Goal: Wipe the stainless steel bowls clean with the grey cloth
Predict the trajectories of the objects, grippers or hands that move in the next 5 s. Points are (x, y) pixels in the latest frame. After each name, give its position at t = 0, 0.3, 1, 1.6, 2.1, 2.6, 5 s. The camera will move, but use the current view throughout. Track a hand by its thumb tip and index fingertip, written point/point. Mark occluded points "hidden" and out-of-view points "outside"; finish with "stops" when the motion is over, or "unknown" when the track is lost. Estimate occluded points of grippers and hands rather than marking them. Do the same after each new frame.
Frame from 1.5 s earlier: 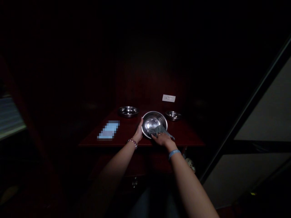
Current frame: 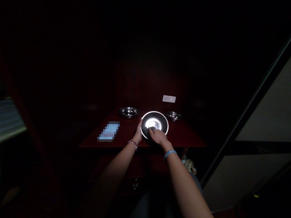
large stainless steel bowl: (154, 126) (154, 126) (155, 125) (157, 128) (157, 129) (157, 129) (149, 119)
grey cloth: hidden (160, 129) (150, 127) (152, 125) (158, 124) (164, 127) (156, 128)
left hand: (142, 119)/(149, 120) (142, 119)/(150, 120) (142, 119)/(148, 119) (145, 120)/(150, 121) (146, 120)/(153, 122) (146, 120)/(152, 122) (136, 118)/(144, 116)

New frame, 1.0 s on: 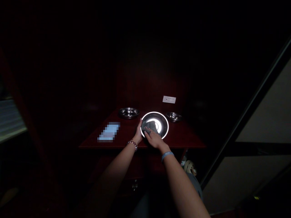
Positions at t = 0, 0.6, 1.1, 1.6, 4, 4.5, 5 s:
large stainless steel bowl: (155, 126) (156, 129) (157, 130) (157, 130) (149, 119) (153, 121) (158, 117)
grey cloth: (150, 128) (152, 126) (158, 125) (164, 128) (156, 128) (157, 131) (159, 129)
left hand: (142, 119)/(148, 119) (145, 121)/(149, 121) (146, 121)/(153, 122) (146, 121)/(152, 122) (136, 119)/(144, 116) (142, 119)/(147, 120) (152, 125)/(152, 125)
right hand: (144, 132)/(144, 128) (147, 134)/(148, 125) (154, 131)/(155, 122) (158, 133)/(160, 125) (157, 127)/(159, 130) (154, 130)/(154, 129) (157, 128)/(157, 127)

